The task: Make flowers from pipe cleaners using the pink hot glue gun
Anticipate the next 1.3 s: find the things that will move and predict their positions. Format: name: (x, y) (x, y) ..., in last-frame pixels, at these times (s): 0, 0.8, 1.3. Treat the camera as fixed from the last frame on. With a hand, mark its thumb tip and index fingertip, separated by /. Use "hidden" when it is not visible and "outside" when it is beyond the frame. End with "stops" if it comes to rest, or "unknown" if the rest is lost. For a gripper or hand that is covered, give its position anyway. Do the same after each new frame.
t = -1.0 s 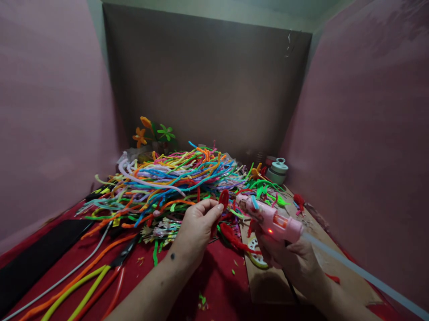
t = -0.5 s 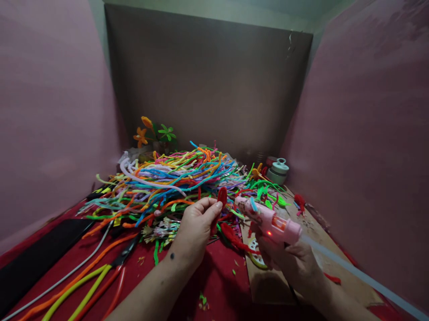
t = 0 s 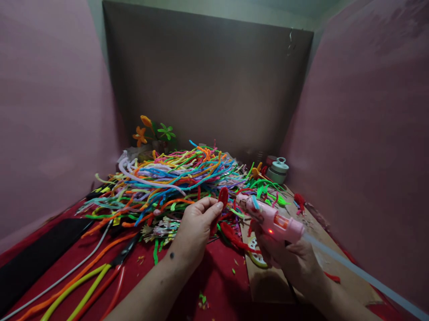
pink hot glue gun: (272, 221) (270, 223) (263, 201)
red pipe cleaner petal: (223, 199) (222, 198) (214, 189)
left hand: (225, 203)/(221, 213) (226, 203)/(221, 212) (219, 194)/(213, 200)
right hand: (258, 240)/(253, 232) (256, 242)/(254, 240) (249, 215)/(245, 218)

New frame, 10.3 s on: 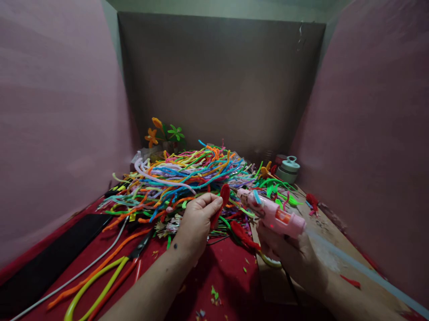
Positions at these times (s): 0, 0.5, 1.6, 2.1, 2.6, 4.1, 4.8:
pink hot glue gun: hidden (271, 214) hidden (268, 217) hidden (339, 247) (339, 247)
red pipe cleaner petal: (225, 195) (225, 196) (222, 194) (220, 193) (219, 191) (222, 194) (247, 215)
red pipe cleaner petal: hidden hidden hidden hidden hidden (265, 220) (253, 211)
left hand: (225, 199)/(222, 209) (224, 198)/(221, 209) (222, 197)/(218, 208) (222, 196)/(218, 205) (221, 195)/(218, 201) (225, 199)/(221, 202) (246, 217)/(247, 227)

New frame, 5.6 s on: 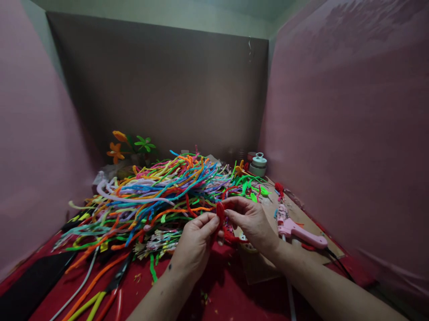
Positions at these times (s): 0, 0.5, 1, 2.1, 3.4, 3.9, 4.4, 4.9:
left hand: (224, 218)/(224, 223) (215, 214)/(215, 220) (217, 218)/(218, 223) (219, 219)/(220, 223) (225, 218)/(224, 224) (225, 219)/(224, 226) (225, 218)/(223, 224) (225, 217)/(223, 220)
right hand: (224, 212)/(223, 205) (227, 211)/(226, 208) (228, 213)/(221, 208) (227, 213)/(219, 210) (228, 213)/(219, 211) (228, 212)/(219, 210) (227, 217)/(219, 213) (223, 219)/(221, 231)

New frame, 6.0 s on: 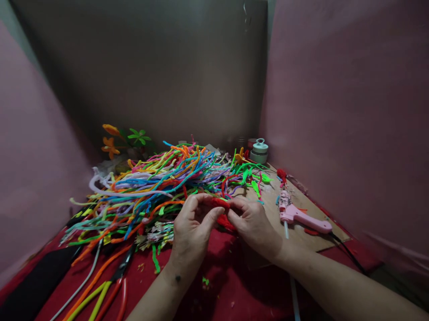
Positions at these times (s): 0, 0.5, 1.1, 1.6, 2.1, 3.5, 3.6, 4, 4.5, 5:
red pipe cleaner petal: (214, 202) (218, 206) (223, 208) (219, 206) (218, 207) (220, 209) (220, 209) (220, 209) (220, 204) (223, 201)
left hand: (221, 207)/(215, 202) (220, 209)/(213, 202) (214, 216)/(221, 210) (214, 207)/(214, 206) (216, 207)/(214, 206) (216, 208)/(214, 208) (216, 208)/(214, 208) (216, 208)/(214, 208) (210, 204)/(210, 196) (177, 190)/(178, 199)
right hand: (229, 210)/(221, 213) (231, 209)/(224, 208) (231, 210)/(224, 207) (229, 211)/(223, 208) (224, 213)/(227, 213) (228, 213)/(231, 212) (228, 213)/(230, 212) (228, 214)/(230, 213) (231, 210)/(235, 209) (232, 208)/(237, 205)

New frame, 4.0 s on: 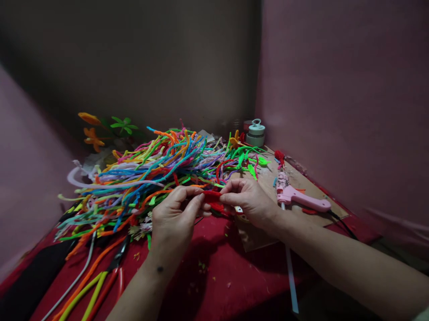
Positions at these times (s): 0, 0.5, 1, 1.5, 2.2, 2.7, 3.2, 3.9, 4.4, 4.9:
red pipe cleaner petal: (210, 195) (211, 189) (214, 187) (210, 190) (210, 192) (211, 196) (210, 194) (212, 191) (208, 195) (208, 196)
red pipe cleaner petal: (215, 197) (216, 191) (219, 189) (216, 191) (216, 194) (215, 198) (215, 196) (217, 192) (213, 196) (213, 197)
left hand: (206, 194)/(204, 195) (199, 191)/(199, 182) (158, 178)/(161, 188) (204, 195)/(201, 192) (201, 197)/(202, 195) (202, 198)/(201, 198) (202, 200)/(198, 196) (200, 190)/(201, 190) stops
right hand: (221, 200)/(223, 198) (223, 195)/(228, 194) (225, 193)/(230, 189) (224, 195)/(226, 195) (225, 197)/(222, 197) (224, 200)/(223, 201) (227, 197)/(224, 199) (232, 196)/(225, 198) (229, 198)/(220, 190) (228, 199)/(220, 194)

